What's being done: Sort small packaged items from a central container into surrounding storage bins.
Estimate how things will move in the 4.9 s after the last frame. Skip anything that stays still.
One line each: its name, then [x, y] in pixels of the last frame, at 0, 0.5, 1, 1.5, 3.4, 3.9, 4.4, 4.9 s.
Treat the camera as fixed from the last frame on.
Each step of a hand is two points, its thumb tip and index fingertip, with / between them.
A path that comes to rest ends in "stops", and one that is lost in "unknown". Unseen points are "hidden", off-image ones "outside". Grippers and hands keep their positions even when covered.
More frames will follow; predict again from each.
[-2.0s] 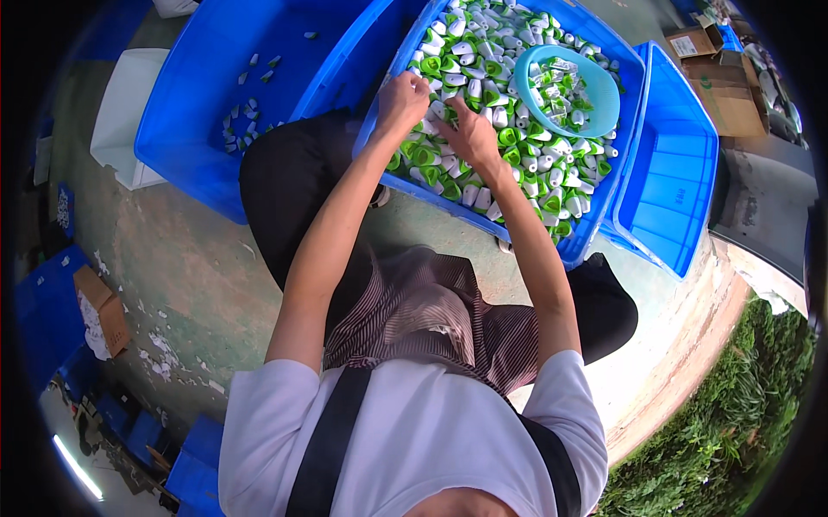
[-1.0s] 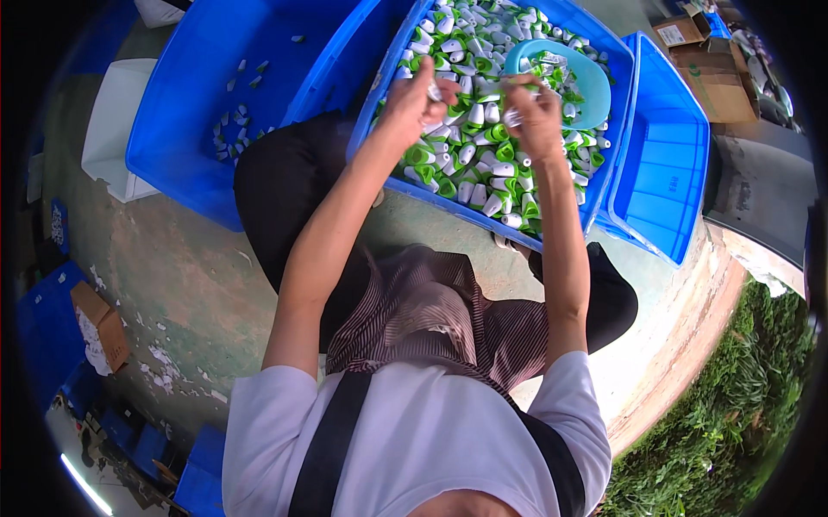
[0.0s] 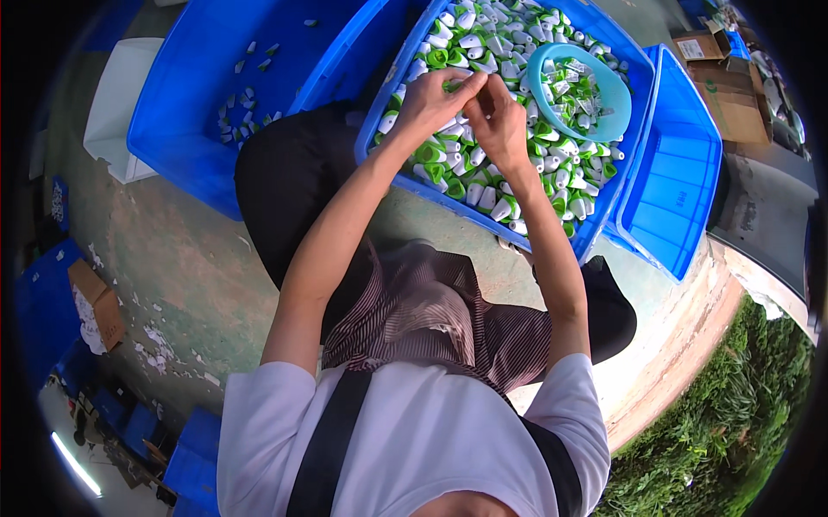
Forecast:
handful of green and white plastic parts: [454, 88] [446, 103] [468, 125] [450, 106] hidden hidden hidden hidden
left hand: [476, 66]/[464, 86] [457, 72]/[461, 86] [497, 97]/[495, 118] [463, 81]/[465, 89] [273, 109]/[276, 124] [390, 37]/[406, 52] [464, 93]/[475, 113] [456, 87]/[461, 116]
right hand: [466, 94]/[476, 89] [493, 92]/[506, 82] [491, 101]/[487, 105] [513, 94]/[501, 94] [483, 108]/[506, 100] [521, 95]/[508, 89] [479, 91]/[469, 92] [483, 78]/[473, 81]

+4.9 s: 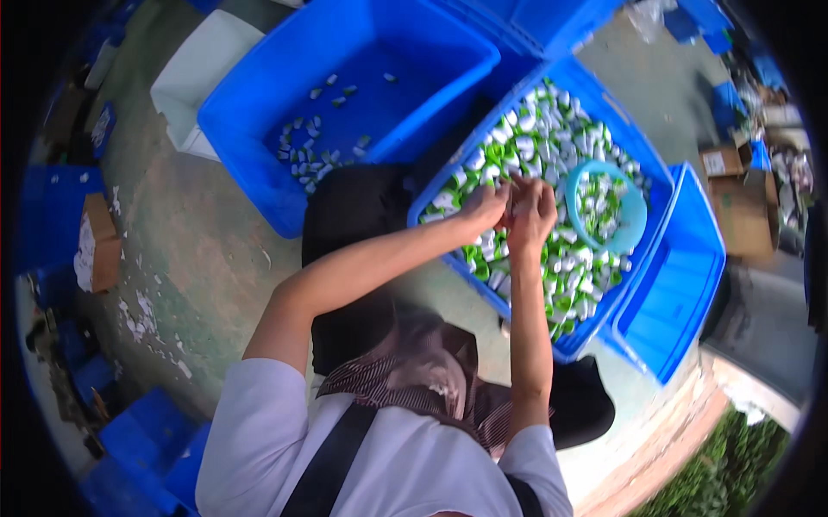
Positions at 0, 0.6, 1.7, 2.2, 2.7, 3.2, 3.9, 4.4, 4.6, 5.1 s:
blue plastic bin lid: [569, 13] [569, 13] [569, 13] [569, 13] hidden outside [362, 51] [367, 49] [377, 50] [394, 59]
first bunch of green and white plastic parts: hidden hidden [506, 166] outside [289, 28] stops
left hand: [516, 184]/[512, 210] [521, 187]/[520, 193] [515, 154]/[525, 179] unknown
right hand: [541, 182]/[531, 182] [549, 206]/[557, 198] [527, 189]/[530, 185] [571, 210]/[556, 207] [514, 230]/[505, 241] [496, 240]/[490, 250] [486, 248]/[478, 258] [500, 203]/[498, 222] [500, 199]/[502, 209] [501, 156]/[511, 142]

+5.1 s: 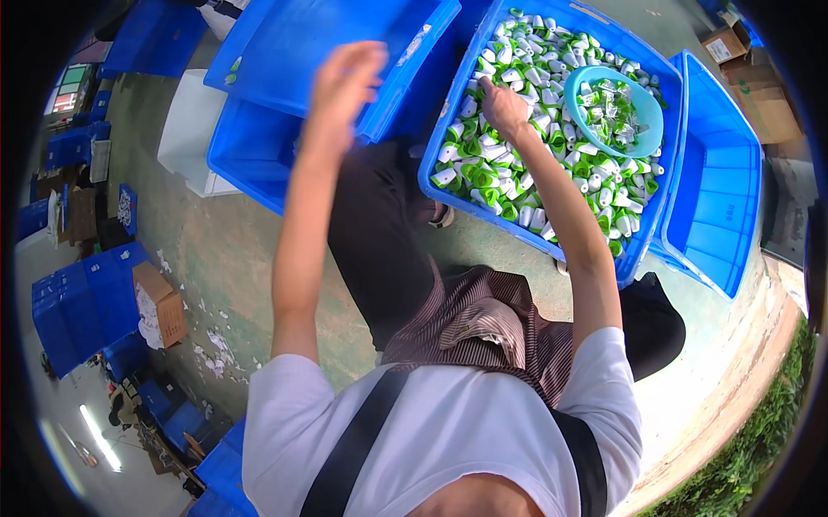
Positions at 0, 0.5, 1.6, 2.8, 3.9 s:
second bunch of green and white plastic parts: hidden [491, 110] [424, 57] [304, 94] [304, 94]
third bunch of green and white plastic parts: hidden hidden hidden [508, 110] [482, 97]
left hand: [372, 56]/[365, 51] [496, 85]/[499, 110] [395, 32]/[440, 45] [510, 83]/[495, 111] [482, 71]/[493, 86]
right hand: [483, 98]/[486, 81] [489, 103]/[494, 107] [581, 74]/[588, 71] [515, 103]/[510, 104] [497, 47]/[520, 48]

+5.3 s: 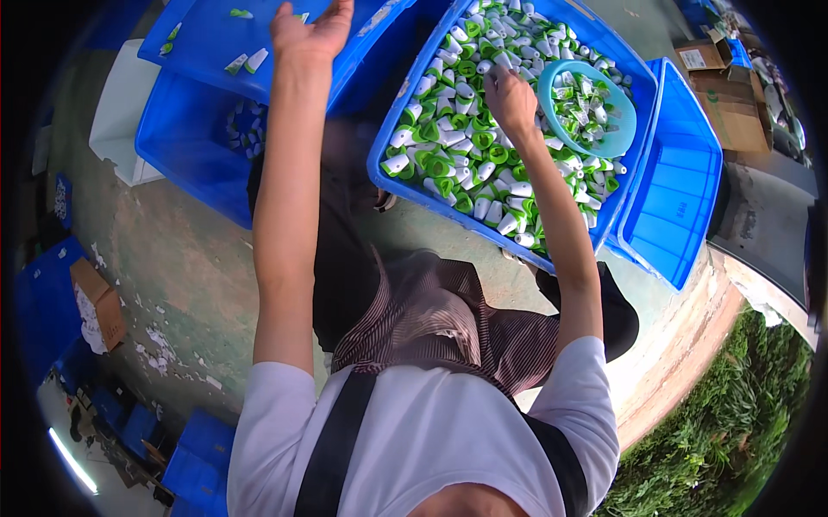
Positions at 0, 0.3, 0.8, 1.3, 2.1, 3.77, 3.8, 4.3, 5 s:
third bunch of green and white plastic parts: [300, 18] [275, 36] stops
fourth bunch of green and white plastic parts: hidden hidden [458, 72] [502, 118] [468, 113] hidden hidden [293, 15] [293, 15]
fifth bunch of green and white plastic parts: hidden hidden hidden hidden hidden hidden hidden [480, 92] [457, 81]
left hand: [301, 1]/outside [442, 26]/[453, 46] [459, 46]/[472, 67] [512, 102]/[486, 134] [491, 102]/[482, 113] [463, 60]/[466, 80] [464, 64]/[462, 84] [476, 57]/[486, 93] [462, 57]/[458, 73]
right hand: [487, 78]/[496, 78] [473, 75]/[487, 70] [495, 113]/[494, 113] [504, 109]/[501, 112] [500, 151]/[493, 144] [466, 124]/[481, 116] [462, 123]/[477, 114] [511, 82]/[494, 86] [462, 74]/[471, 66]

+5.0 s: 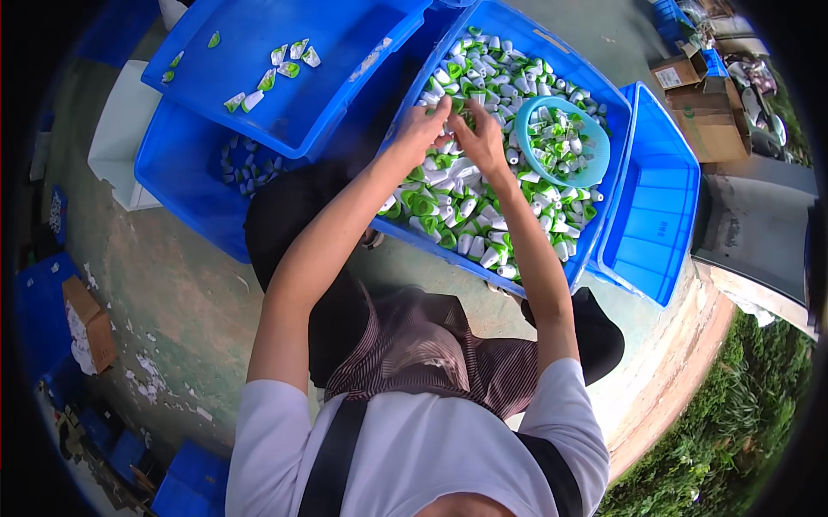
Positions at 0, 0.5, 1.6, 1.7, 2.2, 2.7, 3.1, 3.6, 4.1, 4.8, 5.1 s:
fifth bunch of green and white plastic parts: [448, 123] [390, 59] [257, 91] stops
sixth bunch of green and white plastic parts: hidden hidden [444, 119] [442, 118] [446, 115] [427, 128] [436, 121] [427, 121] [437, 112] [430, 102] [447, 105]
left hand: [453, 99]/[449, 115] [373, 29]/[405, 43] [448, 93]/[455, 111] [442, 86]/[457, 102] [451, 82]/[463, 103] [432, 95]/[440, 110] [444, 95]/[448, 110] [441, 83]/[441, 101] [437, 87]/[441, 108] [436, 89]/[429, 112] [445, 78]/[443, 112]
right hand: [453, 116]/[461, 108] [568, 118]/[575, 114] [445, 115]/[451, 112] [441, 109]/[450, 99] [456, 96]/[452, 95] [458, 111]/[470, 101] [450, 107]/[460, 93] [454, 101]/[455, 99] [446, 93]/[459, 93] [449, 101]/[455, 97] [456, 96]/[448, 98]

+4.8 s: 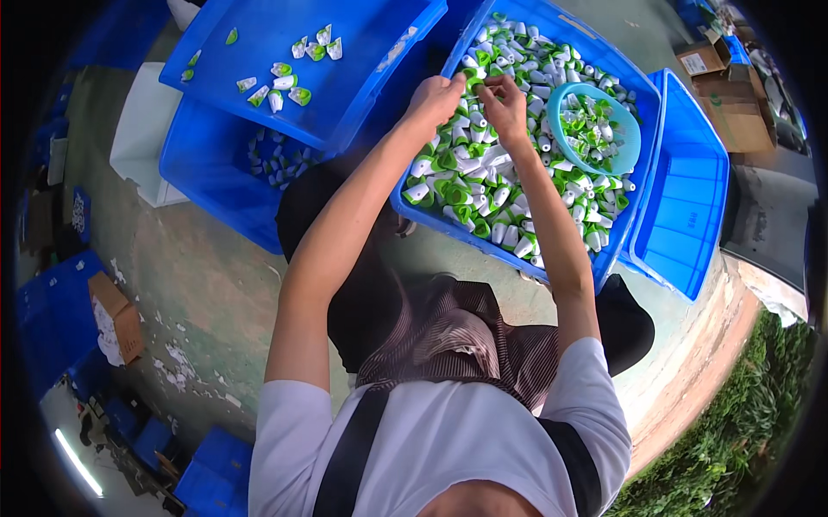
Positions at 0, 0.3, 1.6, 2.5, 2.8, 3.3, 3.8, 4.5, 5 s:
sixth bunch of green and white plastic parts: [459, 88] [477, 91] [319, 43] hidden hidden hidden hidden hidden hidden
seventh bunch of green and white plastic parts: hidden hidden hidden [473, 85] [479, 85] [478, 115] [482, 106] [503, 119] [511, 113]
left hand: [465, 75]/[459, 98] [474, 64]/[473, 98] [312, 16]/[345, 1] [483, 64]/[498, 69] [470, 68]/[484, 77] [478, 95]/[474, 121] [485, 69]/[490, 108] [513, 91]/[500, 124] [519, 86]/[522, 113]
right hand: [478, 87]/[484, 83] [485, 81]/[478, 84] [564, 99]/[572, 93] [488, 67]/[483, 58] [504, 81]/[501, 79] [479, 112]/[489, 114] [521, 104]/[515, 106] [499, 116]/[510, 114] [579, 109]/[574, 116]

